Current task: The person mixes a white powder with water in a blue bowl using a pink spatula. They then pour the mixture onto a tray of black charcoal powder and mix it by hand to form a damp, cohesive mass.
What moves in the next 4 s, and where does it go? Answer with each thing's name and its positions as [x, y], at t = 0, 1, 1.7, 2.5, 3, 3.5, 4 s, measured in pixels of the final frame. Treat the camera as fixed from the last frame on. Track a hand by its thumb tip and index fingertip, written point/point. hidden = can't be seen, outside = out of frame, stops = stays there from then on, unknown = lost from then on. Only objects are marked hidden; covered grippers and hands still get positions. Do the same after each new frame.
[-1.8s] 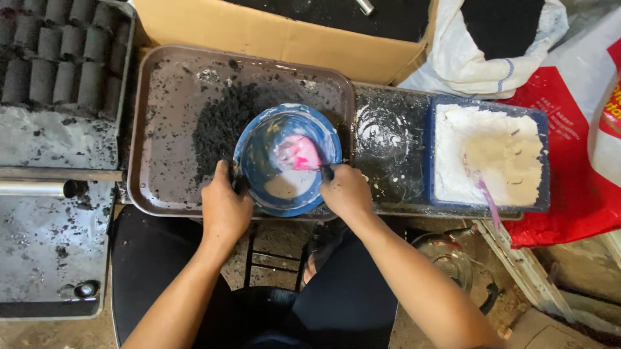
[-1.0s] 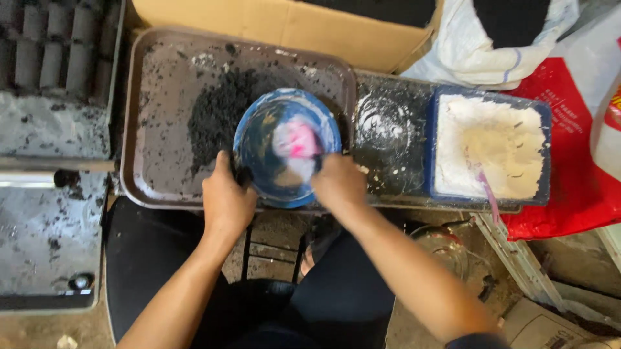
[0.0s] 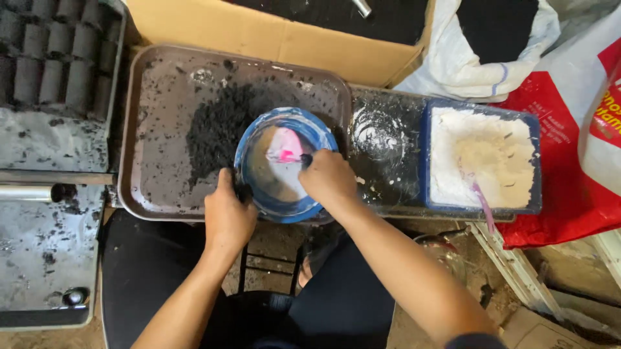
pink spatula: [291, 153] [322, 180] [280, 187] [288, 197] [300, 150] [284, 207] [281, 190]
left hand: [243, 194]/[234, 177] [240, 192]/[226, 176] [247, 192]/[240, 171] [239, 195]/[224, 169] [239, 192]/[225, 169] [240, 198]/[231, 185] [244, 194]/[226, 172]
right hand: [298, 167]/[312, 175] [343, 205]/[341, 196] [304, 220]/[294, 202] [319, 211]/[311, 206] [330, 163]/[321, 158] [303, 246]/[302, 232] [309, 218]/[297, 200]

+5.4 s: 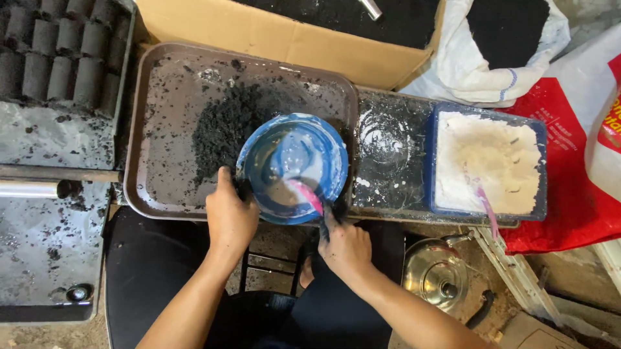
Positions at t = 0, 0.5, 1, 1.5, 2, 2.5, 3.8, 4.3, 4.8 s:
blue plastic bowl: [293, 169] [292, 166] [264, 146] [205, 112] [197, 106] [187, 100] [174, 70] [177, 68] [165, 47]
pink spatula: [312, 199] [302, 199] [265, 175] [282, 85] [225, 152] [224, 107] [238, 78] [249, 69] [237, 72]
left hand: [245, 189]/[229, 170] [243, 192]/[223, 167] [207, 179]/[194, 158] [121, 154]/[101, 129] [104, 148]/[78, 120] [98, 144]/[61, 109] [93, 119]/[68, 89] [97, 116]/[69, 84] [86, 102]/[50, 66]
right hand: [324, 231]/[324, 213] [319, 236]/[314, 217] [303, 199]/[287, 184] [311, 141]/[318, 107] [276, 179]/[260, 160] [275, 152]/[257, 122] [272, 125]/[264, 91] [294, 119]/[285, 89] [276, 120]/[266, 87]

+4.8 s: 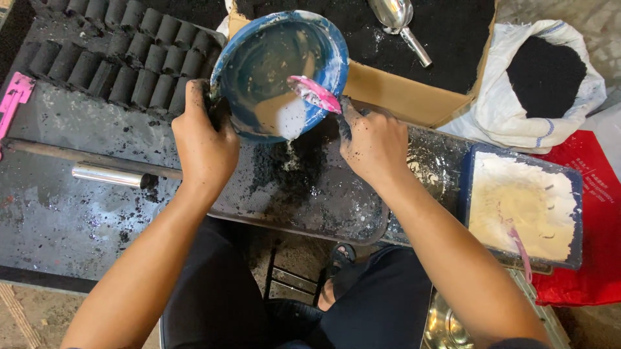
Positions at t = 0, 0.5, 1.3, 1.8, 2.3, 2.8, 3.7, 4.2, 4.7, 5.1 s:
blue plastic bowl: [279, 77] [301, 86] [267, 80] [270, 79] [281, 78] [284, 76] [286, 91] [292, 88] [293, 78] [298, 60]
pink spatula: [325, 99] [360, 103] [348, 109] [344, 108] [337, 102] [323, 70] [321, 86] [302, 121] [306, 116] [303, 96]
left hand: [216, 110]/[202, 83] [241, 119]/[218, 92] [209, 115]/[196, 90] [210, 111]/[202, 85] [216, 111]/[212, 93] [225, 108]/[219, 91] [226, 110]/[222, 85] [229, 113]/[227, 87] [220, 109]/[224, 79] [218, 100]/[220, 72]
right hand: [351, 139]/[345, 112] [386, 143]/[382, 118] [378, 147]/[374, 124] [372, 151]/[370, 126] [367, 143]/[362, 114] [345, 90]/[348, 96] [341, 95]/[352, 102] [329, 151]/[324, 139] [347, 126]/[335, 124] [340, 118]/[332, 114]

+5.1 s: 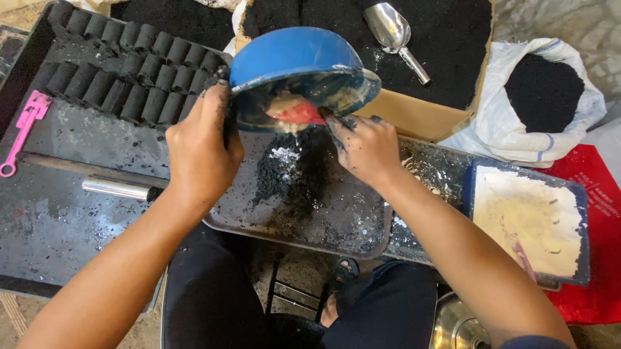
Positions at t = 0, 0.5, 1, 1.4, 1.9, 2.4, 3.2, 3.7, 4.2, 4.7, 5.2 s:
blue plastic bowl: [301, 80] [306, 94] [291, 97] [297, 101] [318, 108] [310, 102] [322, 113] [418, 184] [441, 194] stops
pink spatula: [306, 113] [313, 122] [319, 152] [309, 155] [333, 137] [324, 177] [370, 173] [436, 200] [456, 219] stops
left hand: [225, 117]/[228, 93] [237, 125]/[241, 103] [223, 130]/[224, 106] [233, 136]/[231, 107] [262, 145]/[256, 118] [260, 137]/[255, 115] [279, 141]/[267, 123] [388, 196]/[383, 188] [422, 199]/[411, 191] [387, 208]/[391, 193] [273, 200]/[267, 157]
right hand: [342, 134]/[334, 130] [350, 146]/[344, 140] [359, 181]/[350, 167] [351, 175]/[338, 167] [347, 178]/[349, 156] [357, 212]/[356, 200] [400, 214]/[397, 216] [489, 226]/[486, 216] [528, 239]/[532, 229] [431, 224]/[428, 223] [290, 175]/[298, 155]

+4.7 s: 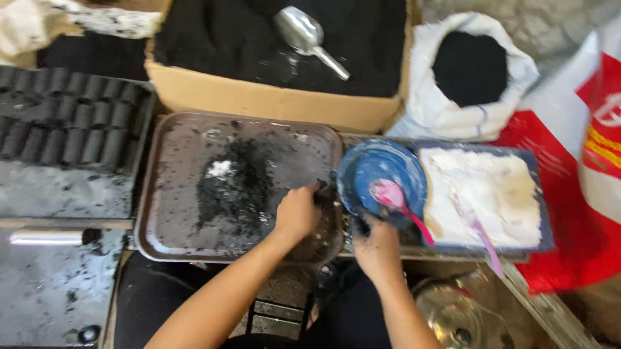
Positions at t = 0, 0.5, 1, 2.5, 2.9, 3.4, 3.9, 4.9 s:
damp black charcoal mass: [235, 184] [228, 189] [232, 178] [240, 172] stops
left hand: [313, 207]/[318, 191] [195, 219]/[181, 176] [192, 195]/[195, 170] [199, 187]/[211, 170] [188, 212]/[194, 176] [188, 183]/[195, 171] [200, 186]/[202, 153] [183, 170]/[197, 165]
right hand: [351, 216]/[352, 216] [203, 191]/[212, 169] [215, 182]/[209, 170] [237, 182]/[228, 173] [231, 204]/[222, 187] [242, 185]/[236, 165] [218, 176]/[215, 165] [235, 176]/[234, 157]

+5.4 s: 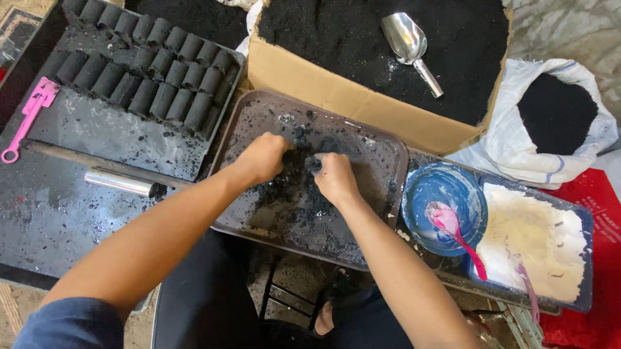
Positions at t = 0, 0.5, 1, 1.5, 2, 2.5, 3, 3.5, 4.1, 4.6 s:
left hand: [278, 161]/[285, 158] [267, 198]/[279, 179] [269, 171]/[272, 147] [273, 172]/[276, 145] [277, 166]/[286, 151] [279, 185]/[275, 146] [293, 196]/[288, 151] [292, 190]/[288, 152] [290, 187]/[288, 153] [287, 188]/[288, 152]
right hand: [319, 167]/[316, 168] [324, 204]/[324, 193] [329, 188]/[332, 171] [332, 176]/[330, 165] [333, 161]/[335, 151] [318, 173]/[316, 163] [320, 133]/[322, 111] outside outside [345, 3]/outside

